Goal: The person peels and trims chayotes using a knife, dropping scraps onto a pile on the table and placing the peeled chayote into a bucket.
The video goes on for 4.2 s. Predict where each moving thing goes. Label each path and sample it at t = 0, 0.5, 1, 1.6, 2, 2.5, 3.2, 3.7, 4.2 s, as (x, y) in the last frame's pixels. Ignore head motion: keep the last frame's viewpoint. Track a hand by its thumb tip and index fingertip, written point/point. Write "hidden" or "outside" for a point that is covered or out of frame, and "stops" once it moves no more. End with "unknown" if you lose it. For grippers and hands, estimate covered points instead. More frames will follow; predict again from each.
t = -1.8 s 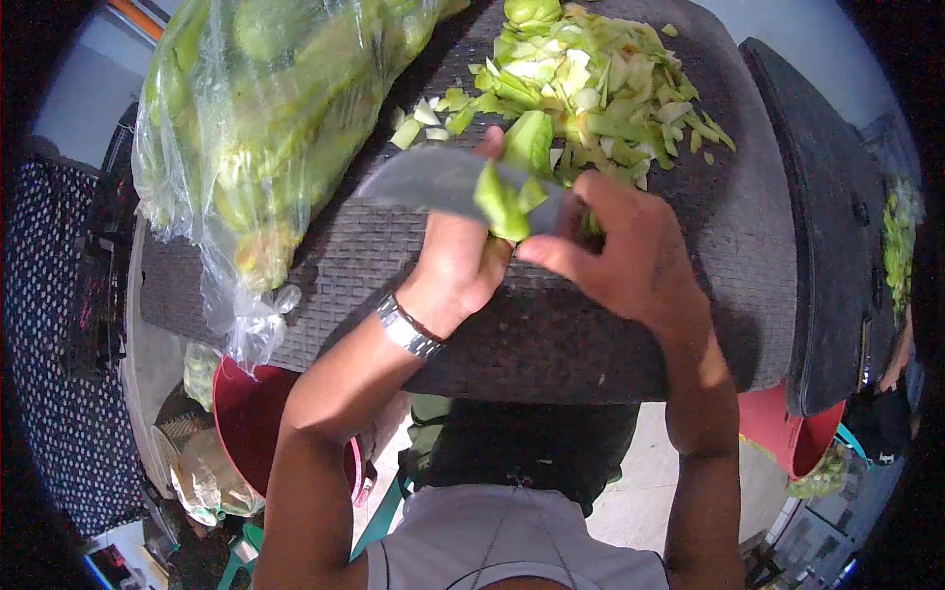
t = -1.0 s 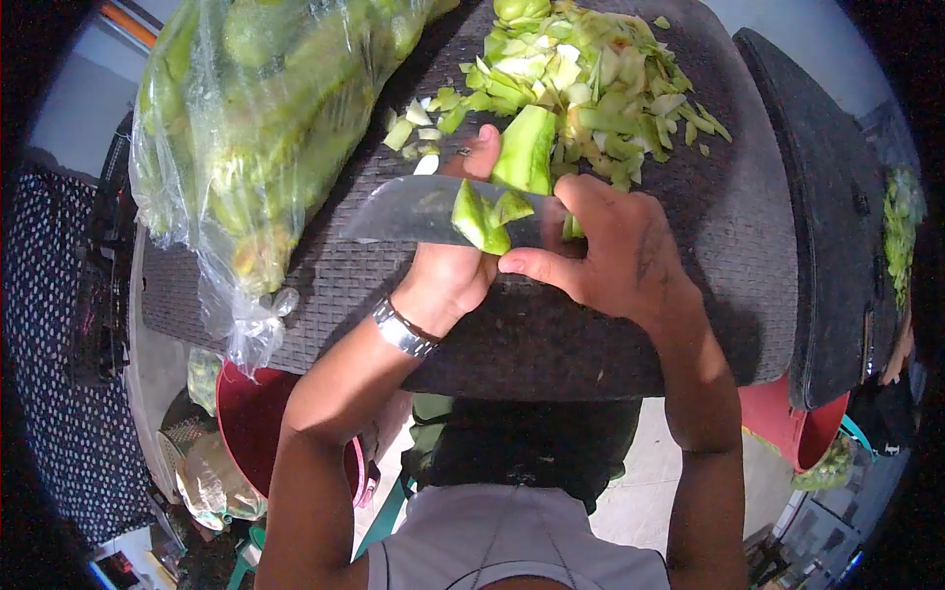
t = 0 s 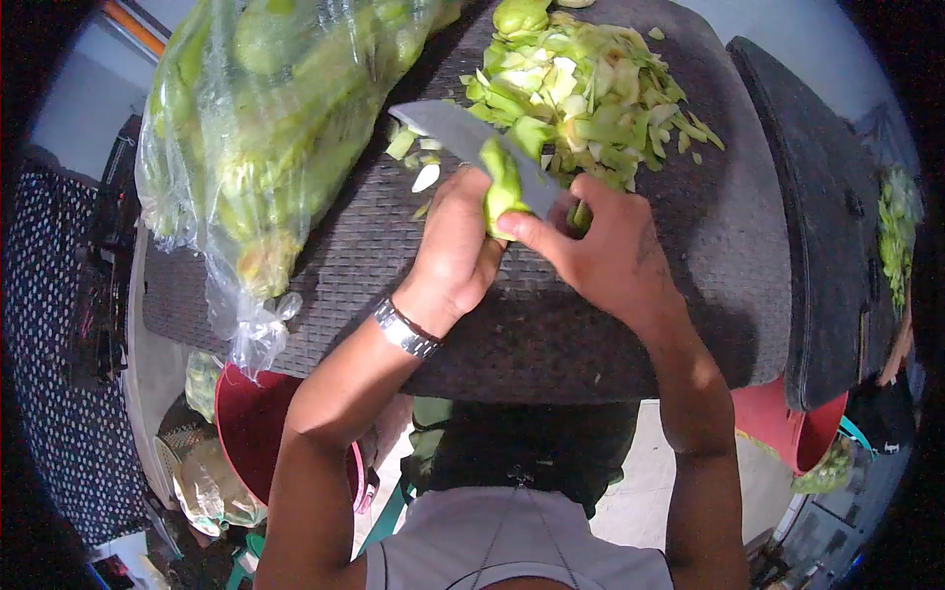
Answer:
large knife with red handle: (509, 162) (490, 194) (504, 175) (498, 185) (500, 204) (606, 87) (477, 227) (527, 142) (488, 224)
left hand: (481, 150)/(509, 152) (477, 142)/(521, 152) (464, 145)/(506, 147) (486, 151)/(523, 159) (489, 153)/(521, 155) (489, 144)/(535, 159) (471, 142)/(529, 175) (482, 144)/(527, 151) (478, 141)/(533, 158)
right hand: (522, 214)/(566, 226) (503, 257)/(571, 234) (523, 232)/(583, 210) (516, 239)/(569, 207) (520, 249)/(570, 213) (627, 138)/(639, 187) (489, 284)/(552, 230) (551, 208)/(591, 199) (517, 269)/(573, 232)

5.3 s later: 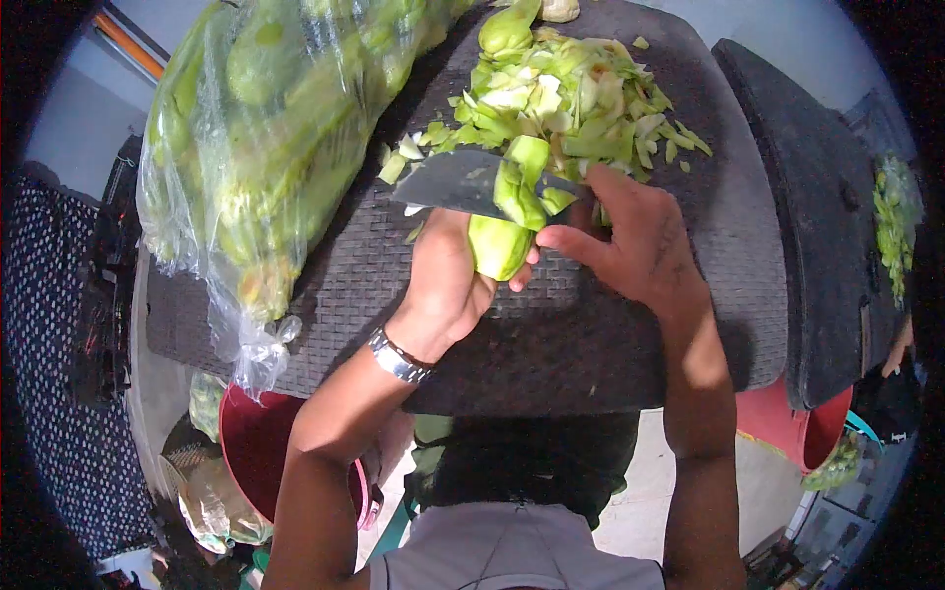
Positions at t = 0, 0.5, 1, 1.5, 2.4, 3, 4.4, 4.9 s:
large knife with red handle: (509, 190) (511, 159) (458, 260) (458, 259) (481, 211) (501, 201) (459, 273) (534, 150)
green chayote: (508, 215) (486, 207) (480, 205) (485, 199) (491, 211) (501, 221) (484, 208) (484, 207)
left hand: (468, 186)/(518, 197) (456, 162)/(504, 184) (448, 169)/(497, 191) (455, 172)/(509, 193) (446, 170)/(485, 170) (459, 192)/(503, 190) (453, 173)/(500, 184) (453, 163)/(497, 180)
right hand: (540, 234)/(588, 209) (529, 221)/(579, 231) (477, 302)/(537, 247) (482, 304)/(538, 259) (514, 260)/(567, 233) (523, 254)/(581, 218) (485, 313)/(525, 249) (549, 207)/(602, 204)

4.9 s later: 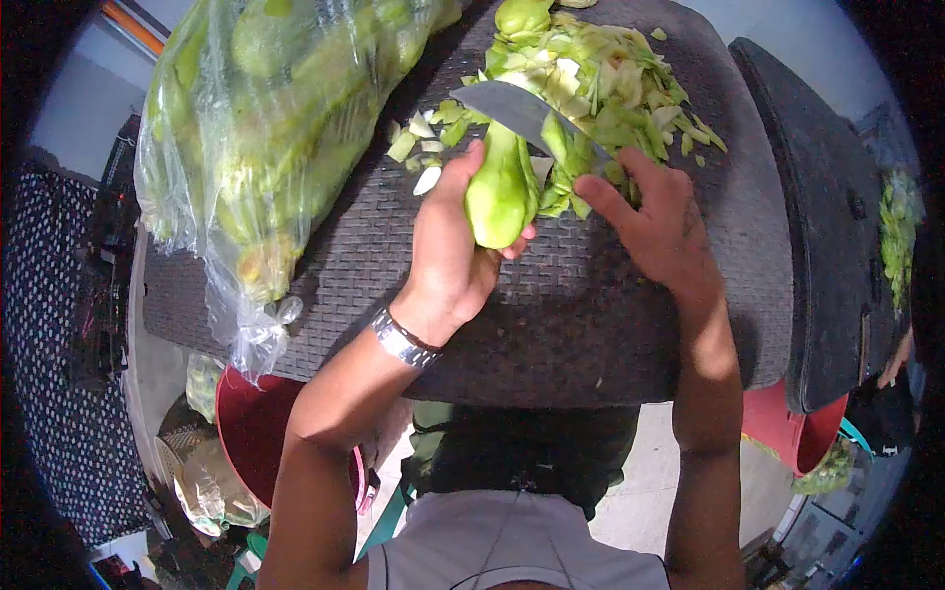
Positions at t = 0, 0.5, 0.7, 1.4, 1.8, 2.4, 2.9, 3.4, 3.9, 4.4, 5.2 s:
large knife with red handle: (554, 133) (504, 184) (531, 151) (495, 213) (483, 222) (493, 212) (534, 180) (509, 186) (605, 87) (604, 114) (590, 161)
green chayote: (501, 189) (503, 190) (500, 194) (500, 181) (503, 182) (510, 180) (500, 188) (503, 179) (516, 189) (507, 201) (529, 178)
left hand: (470, 141)/(514, 162) (455, 151)/(505, 147) (464, 147)/(510, 147) (464, 144)/(508, 156) (468, 148)/(517, 149) (465, 153)/(508, 150) (456, 149)/(508, 145) (463, 145)/(498, 156) (503, 151)/(533, 174) (520, 161)/(548, 187) (566, 226)/(515, 108)
right hand: (568, 193)/(620, 193) (538, 240)/(588, 209) (555, 224)/(602, 201) (523, 263)/(574, 210) (517, 272)/(571, 228) (527, 261)/(577, 219) (577, 221)/(619, 188) (530, 243)/(574, 220) (621, 149)/(629, 179) (642, 146)/(659, 150) (651, 176)/(648, 146)

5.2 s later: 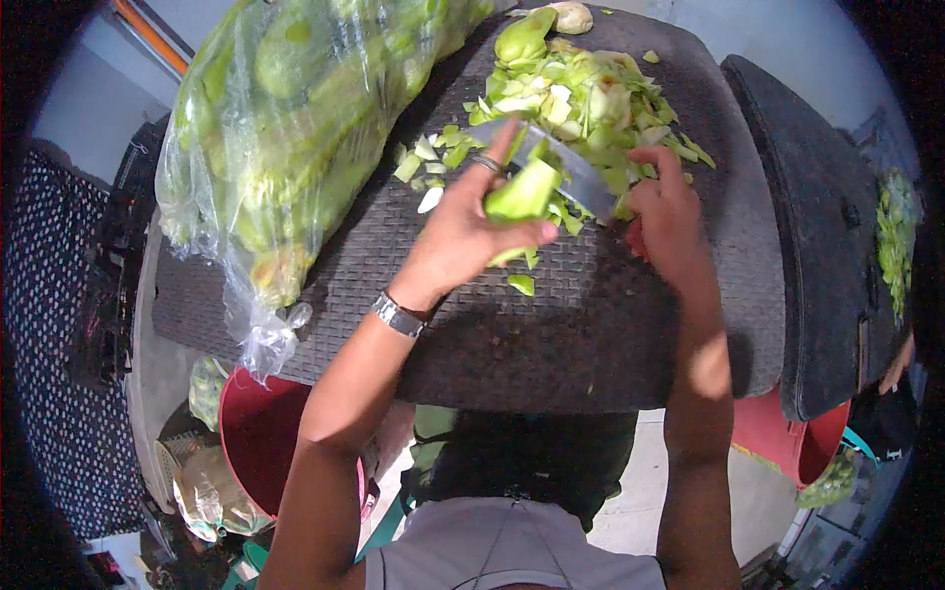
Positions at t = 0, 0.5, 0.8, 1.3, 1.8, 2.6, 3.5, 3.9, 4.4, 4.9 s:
large knife with red handle: (579, 180) (586, 175) (583, 167) (596, 154) (588, 169) (579, 296) (586, 141) (591, 166) (572, 176) (566, 186)
green chayote: (521, 196) (549, 230) (538, 219) (508, 190) (534, 213) (409, 158) (465, 177) (513, 175) (512, 207) (489, 192)
left hand: (554, 238)/(510, 133) (569, 274)/(553, 168) (563, 262)/(549, 146) (542, 235)/(513, 116) (547, 257)/(531, 144) (422, 130)/(423, 135) (446, 126)/(480, 152) (483, 163)/(497, 154) (554, 260)/(552, 163) (538, 240)/(529, 145)
right hand: (636, 192)/(634, 165) (621, 177)/(639, 159) (622, 178)/(645, 156) (644, 177)/(658, 146) (630, 183)/(647, 149) (603, 317)/(634, 285) (584, 163)/(574, 189) (558, 197)/(555, 203) (568, 214)/(563, 184) (569, 226)/(566, 195)

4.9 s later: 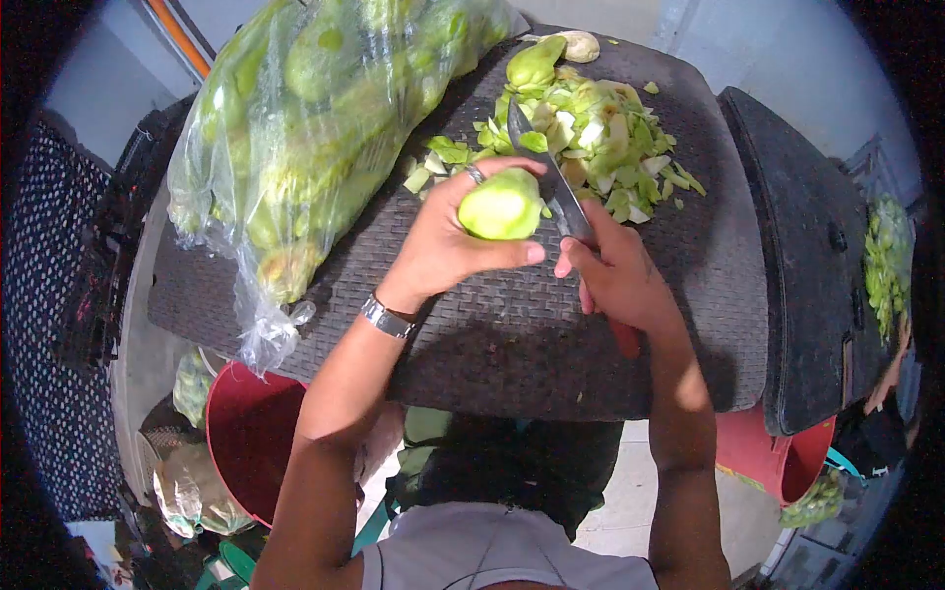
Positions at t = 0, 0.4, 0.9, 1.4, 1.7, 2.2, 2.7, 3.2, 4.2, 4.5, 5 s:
large knife with red handle: (567, 206) (565, 203) (557, 196) (549, 196) (538, 194) (561, 185) (543, 188) (537, 190) (541, 241) (546, 244) (553, 245)
green chayote: (499, 206) (470, 180) (508, 232) (507, 233) (511, 238) (519, 216) (528, 224) (535, 208) (542, 216) (536, 216) (531, 213)
left hand: (541, 253)/(538, 167) (518, 211)/(494, 156) (535, 298)/(533, 210) (538, 288)/(533, 219) (535, 285)/(528, 233) (537, 227)/(528, 216) (547, 226)/(541, 223) (521, 188)/(542, 199) (505, 197)/(540, 186) (505, 189)/(535, 184) (508, 186)/(521, 170)
right hand: (568, 243)/(566, 215) (568, 236)/(567, 217) (573, 245)/(566, 185) (562, 251)/(560, 198) (551, 253)/(545, 203) (532, 251)/(567, 217) (519, 260)/(555, 219) (530, 241)/(542, 237) (608, 188)/(533, 274) (594, 191)/(541, 279) (592, 195)/(547, 279)

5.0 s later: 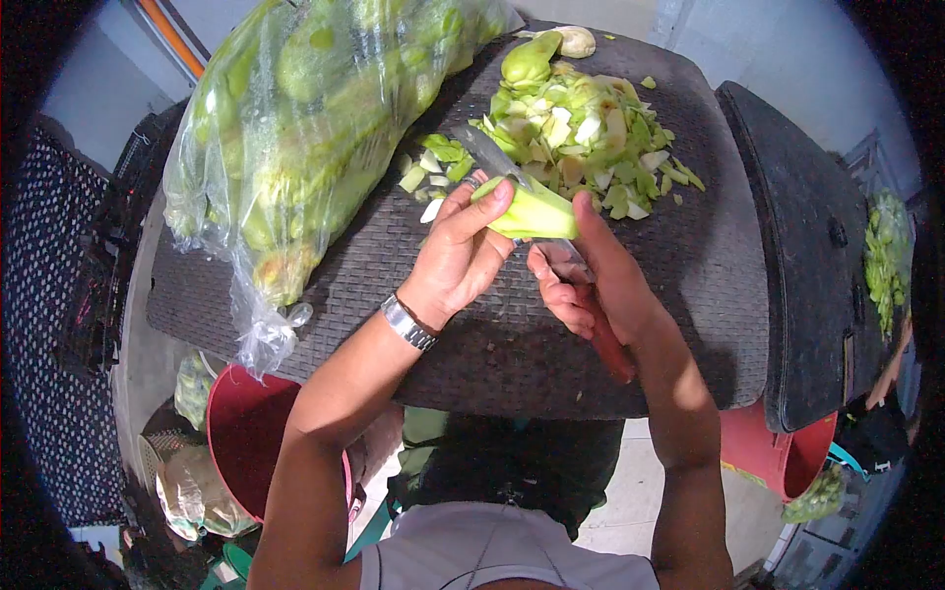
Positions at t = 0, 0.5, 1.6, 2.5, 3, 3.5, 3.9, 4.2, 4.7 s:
large knife with red handle: (549, 243) (541, 244) (615, 201) (577, 191) (588, 204) (554, 236) (558, 303) (502, 260) (452, 249)
green chayote: (527, 211) (517, 219) (472, 269) (526, 224) (503, 211) (462, 192) (463, 209) (478, 213) (469, 208)
left hand: (503, 184)/(516, 167) (497, 195)/(512, 177) (506, 244)/(513, 190) (498, 180)/(554, 211) (506, 181)/(530, 202) (419, 145)/(486, 140) (442, 156)/(469, 160) (440, 174)/(470, 172) (423, 175)/(457, 180)
right hand: (588, 191)/(544, 277) (575, 200)/(545, 280) (647, 164)/(588, 220) (527, 237)/(561, 227) (592, 216)/(583, 203) (560, 276)/(569, 199) (562, 355)/(579, 286) (504, 312)/(543, 245) (450, 302)/(508, 209)

